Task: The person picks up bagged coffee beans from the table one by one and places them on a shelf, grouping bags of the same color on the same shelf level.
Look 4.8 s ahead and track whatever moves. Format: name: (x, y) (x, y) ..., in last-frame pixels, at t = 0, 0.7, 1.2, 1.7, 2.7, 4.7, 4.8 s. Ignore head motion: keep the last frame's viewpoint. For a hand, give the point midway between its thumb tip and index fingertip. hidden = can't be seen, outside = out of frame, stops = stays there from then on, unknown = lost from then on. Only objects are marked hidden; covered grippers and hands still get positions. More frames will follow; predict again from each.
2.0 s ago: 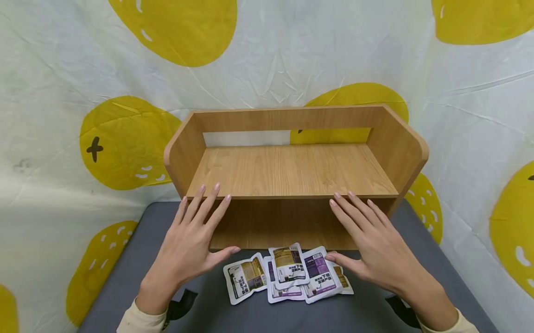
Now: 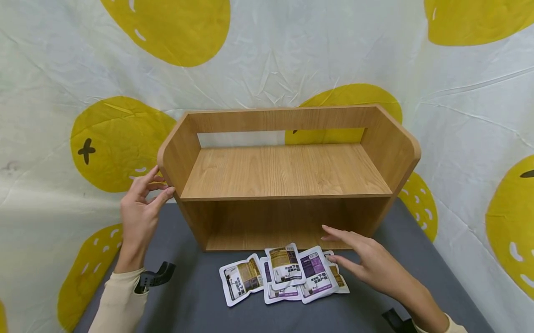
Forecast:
right hand: (333, 245) (333, 248) (329, 249) (319, 253) (299, 257) (285, 265) (285, 264)

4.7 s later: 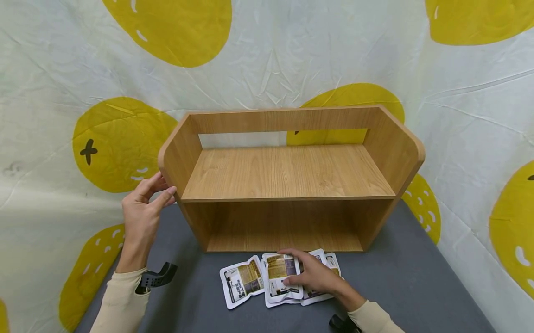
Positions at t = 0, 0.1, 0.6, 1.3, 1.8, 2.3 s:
white and yellow coffee bean bag: (283, 277) (283, 275) (283, 273) (280, 265) (278, 258) (275, 246)
right hand: (286, 267) (286, 266) (289, 264) (291, 255) (290, 249) (290, 236)

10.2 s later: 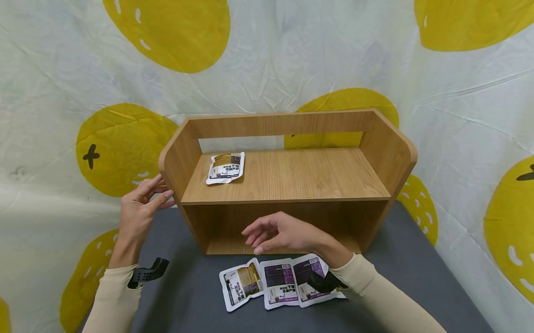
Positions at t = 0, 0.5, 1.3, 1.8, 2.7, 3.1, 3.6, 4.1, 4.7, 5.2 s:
white and yellow coffee bean bag: (242, 284) (242, 284) (242, 284) (241, 286) (237, 298) (231, 296) (237, 294) (232, 296) (225, 300) (234, 298)
right hand: (254, 246) (252, 262) (245, 283) (247, 285) (243, 287) (240, 284) (247, 276) (238, 285) (224, 290) (230, 298)

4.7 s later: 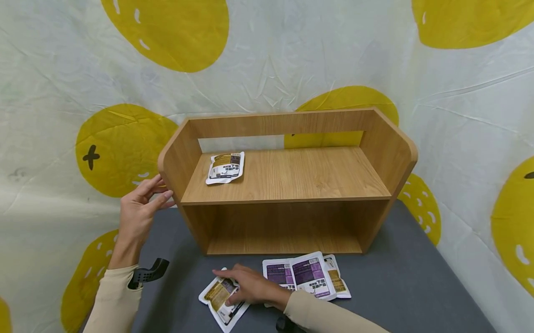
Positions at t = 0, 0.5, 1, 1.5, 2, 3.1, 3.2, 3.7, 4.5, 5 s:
white and yellow coffee bean bag: (225, 300) (234, 298) (237, 286) (241, 276) (244, 265) (254, 220) (256, 211) (266, 185) (270, 168) (272, 164)
right hand: (224, 290) (230, 298) (238, 284) (243, 274) (249, 262) (261, 215) (264, 207) (274, 180) (280, 161) (280, 157)

